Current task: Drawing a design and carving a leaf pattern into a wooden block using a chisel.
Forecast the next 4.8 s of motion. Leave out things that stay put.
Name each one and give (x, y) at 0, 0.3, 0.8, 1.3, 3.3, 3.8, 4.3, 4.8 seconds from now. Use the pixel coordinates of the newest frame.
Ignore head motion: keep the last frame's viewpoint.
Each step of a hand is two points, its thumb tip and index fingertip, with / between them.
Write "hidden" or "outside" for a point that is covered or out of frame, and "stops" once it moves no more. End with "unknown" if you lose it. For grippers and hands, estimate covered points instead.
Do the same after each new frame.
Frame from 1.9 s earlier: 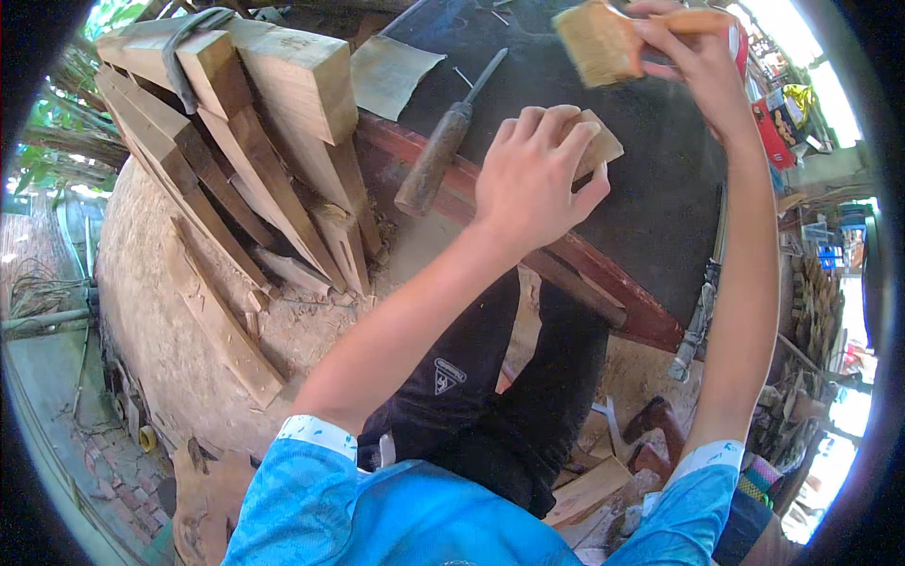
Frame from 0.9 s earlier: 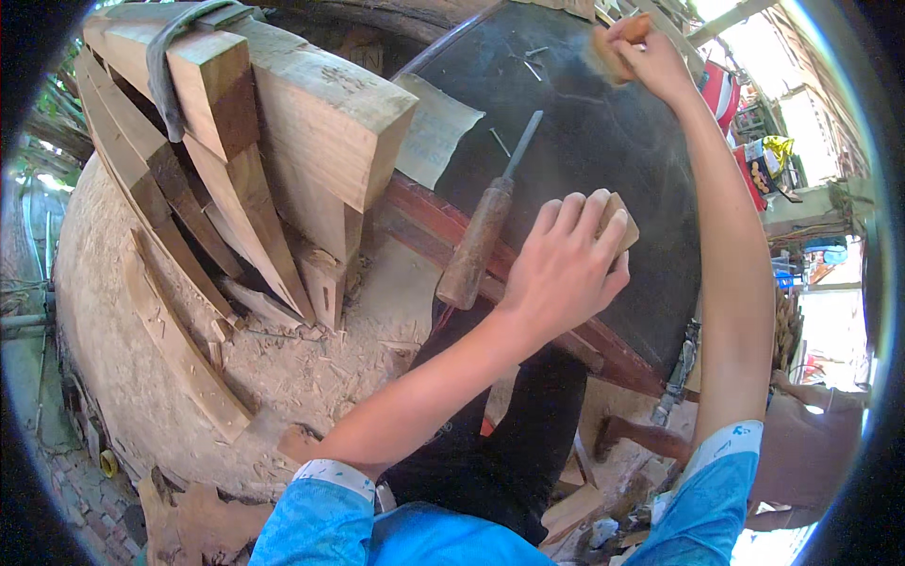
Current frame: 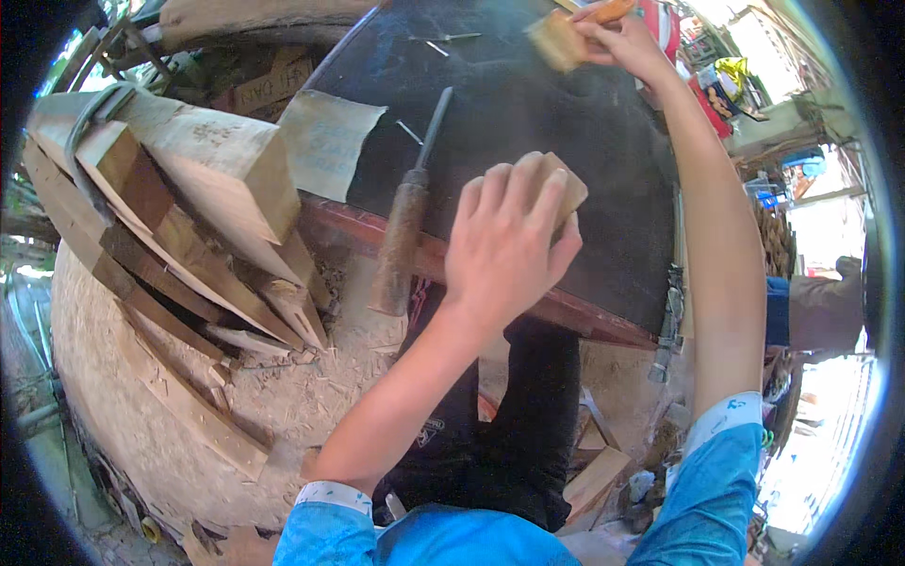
paintbrush with orange handle: (577, 31) (623, 47) (671, 134) (684, 127) (711, 144) (717, 119) (659, 108) (695, 150)
left hand: (568, 217)/(562, 175) (564, 214)/(559, 174) (555, 211)/(556, 173) stops
right hand: (579, 23)/(576, 21) (622, 51)/(618, 43) (681, 121)/(675, 115) (700, 126)/(694, 123) (712, 136)/(715, 137) (715, 117)/(718, 116) (667, 97)/(664, 102) (703, 138)/(700, 139)

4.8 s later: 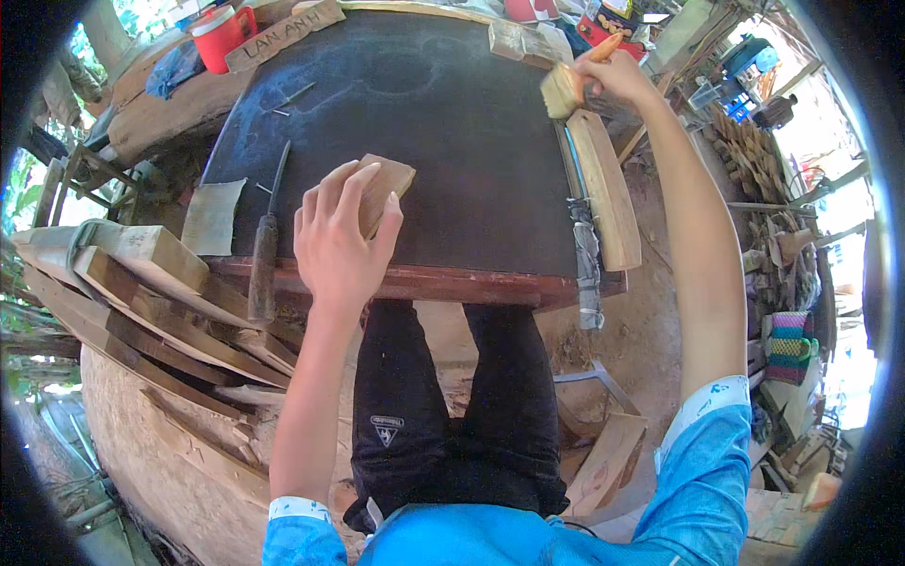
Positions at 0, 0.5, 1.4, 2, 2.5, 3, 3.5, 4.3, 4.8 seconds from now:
paintbrush with orange handle: (575, 78) (560, 76) (469, 145) (469, 145) (469, 145) (469, 145) (469, 145) (495, 150) (524, 162)
small wooden block: (382, 191) (380, 189) (379, 188) (380, 188) (380, 187) (381, 188) (380, 188) (377, 189) (385, 153)
light blue pen: (575, 161) (575, 161) (562, 167) (643, 242) (578, 333) (588, 302) (583, 265) (589, 273) (589, 273)
carving blade with tape-wrapped handle: (583, 233) (583, 233) (583, 233) (583, 233) (571, 201) (560, 162) stops
right hand: (580, 62)/(584, 65) (562, 83)/(558, 78) (559, 138)/(571, 121) (636, 255)/(630, 244) (579, 347)/(580, 337) (584, 312)/(579, 297) (567, 275)/(566, 248) (475, 214)/(496, 193) (474, 250)/(509, 207)

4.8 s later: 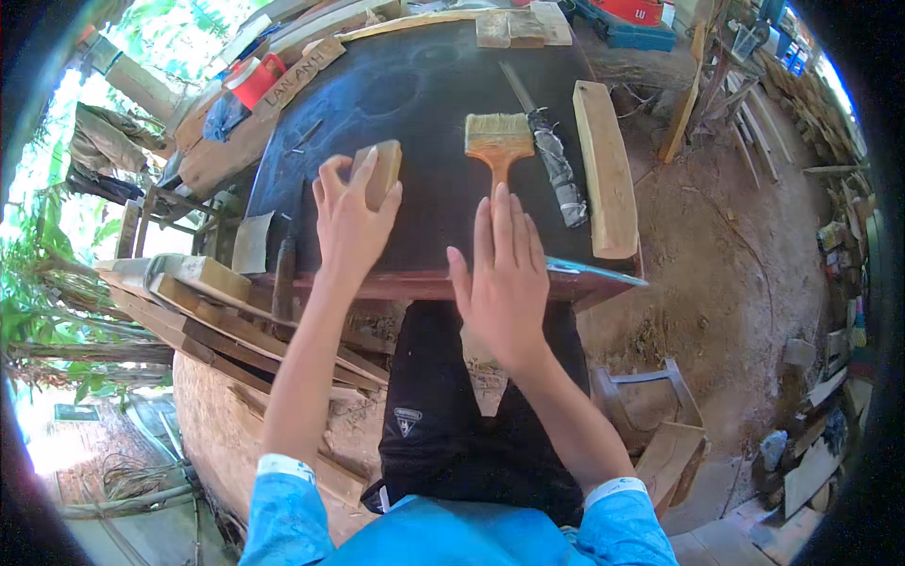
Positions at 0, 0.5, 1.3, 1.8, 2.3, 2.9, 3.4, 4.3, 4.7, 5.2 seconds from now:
paintbrush with orange handle: (499, 153) (499, 149) (495, 156) (493, 160) (493, 160) (493, 160) (493, 160) (545, 89) stops
small wooden block: (379, 171) (444, 31) hidden hidden hidden hidden hidden hidden hidden hidden
wooden board with leaf drawing: (667, 464) (667, 464) (667, 464) (641, 471) (656, 475) (660, 459) (455, 426) (385, 360) (399, 325) (375, 302)
left hand: (397, 188)/(372, 149) (458, 43)/(424, 15) (453, 82)/(452, 47) (645, 433)/(667, 405) (676, 442)/(670, 411) (647, 420)/(638, 415) (354, 424)/(362, 424) (258, 379)/(270, 374) (258, 347)/(274, 342) (242, 360)/(255, 346)
right hand: (458, 249)/(491, 202) (451, 261)/(476, 213) (450, 290)/(479, 236) (648, 521)/(640, 523) (644, 517)/(634, 511) (694, 495)/(697, 491) (487, 237)/(524, 223) (546, 84)/(584, 73) (500, 337)/(504, 276) (578, 279)/(588, 258)

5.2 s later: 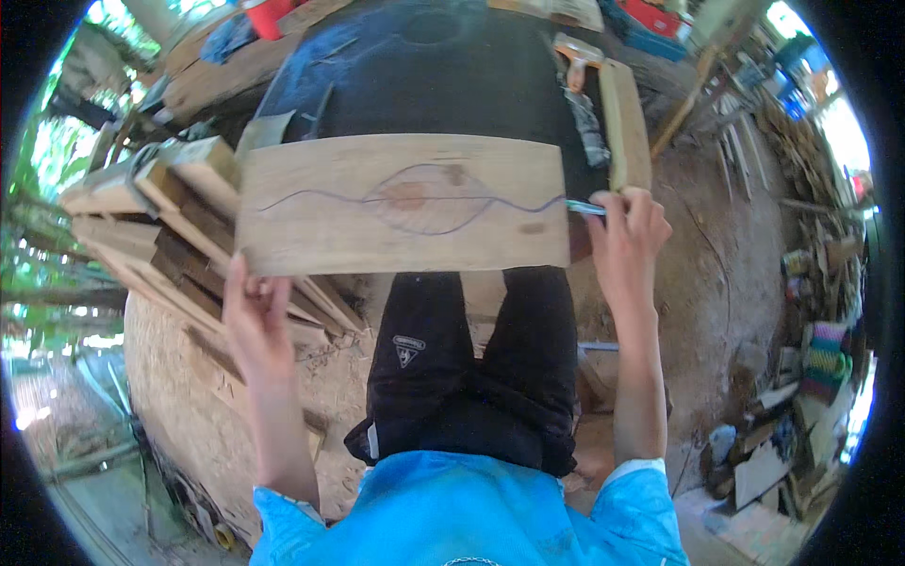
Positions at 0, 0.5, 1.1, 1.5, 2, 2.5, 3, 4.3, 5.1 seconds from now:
light blue pen: (588, 208) (651, 294) (603, 318) (597, 297) (530, 91) (520, 81) (520, 78) (498, 110) (484, 121)
wooden board with leaf drawing: (403, 204) (455, 176) (428, 152) (435, 152) (439, 155) (431, 160) stops
left hand: (234, 259)/(249, 248) (318, 216)/(335, 213) (370, 231)/(387, 232) (427, 97)/(415, 75) (440, 86)/(425, 62) stops
right hand: (590, 217)/(602, 199) (638, 291)/(631, 288) (580, 305)/(588, 317) (605, 254)/(565, 258) (487, 90)/(484, 94) (474, 93)/(484, 103) (473, 89)/(481, 99) (449, 117)/(456, 117) (441, 131)/(445, 135)

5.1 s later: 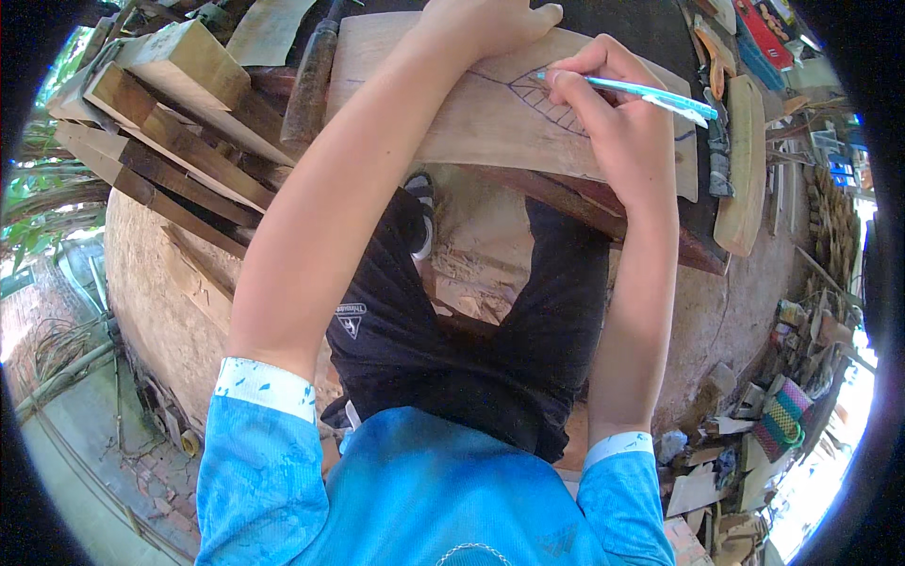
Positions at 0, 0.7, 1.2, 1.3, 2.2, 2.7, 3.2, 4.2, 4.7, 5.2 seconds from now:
light blue pen: (626, 89) (632, 90) (634, 90) (635, 89) (635, 94) (639, 96) (637, 99) (644, 95) (666, 105) (656, 104)
right hand: (561, 74)/(562, 80) (566, 77)/(565, 82) (565, 72)/(566, 80) (564, 71)/(565, 79) (564, 74)/(580, 92) (560, 78)/(579, 93) (564, 78)/(588, 96) (572, 75)/(598, 96) (596, 75)/(610, 98) (598, 65)/(598, 79)

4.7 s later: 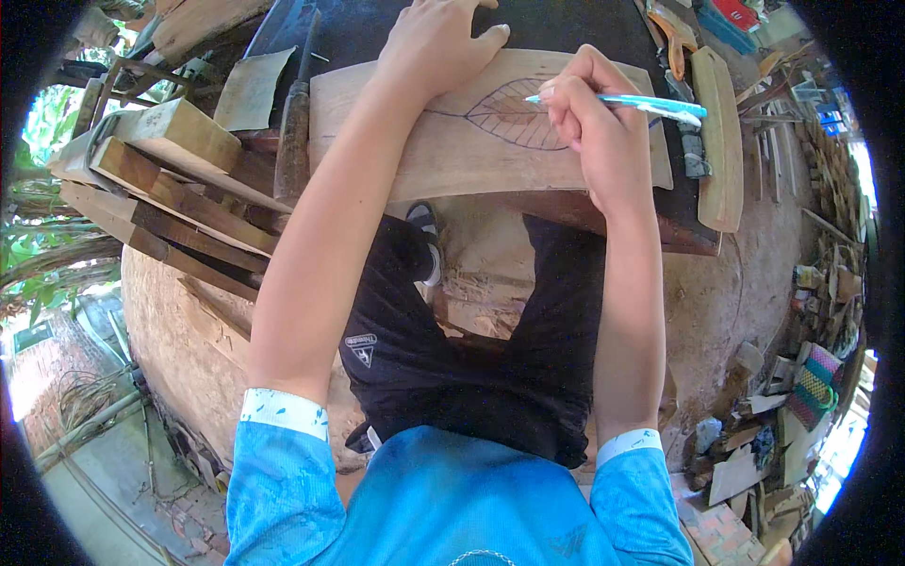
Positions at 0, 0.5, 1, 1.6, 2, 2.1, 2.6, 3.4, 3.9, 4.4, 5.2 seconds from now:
light blue pen: (618, 100) (609, 101) (605, 90) (618, 91) (627, 106) (628, 112) (640, 99) (611, 93) (584, 67) (548, 72) (546, 72)
right hand: (545, 88)/(563, 107) (546, 77)/(550, 91) (546, 79)/(541, 68) (612, 57)/(561, 38) (597, 71)/(575, 47) (584, 70)/(570, 50) (572, 81)/(571, 78) (539, 95)/(552, 109) (515, 75)/(532, 94) (478, 91)/(504, 103) (472, 90)/(499, 100)

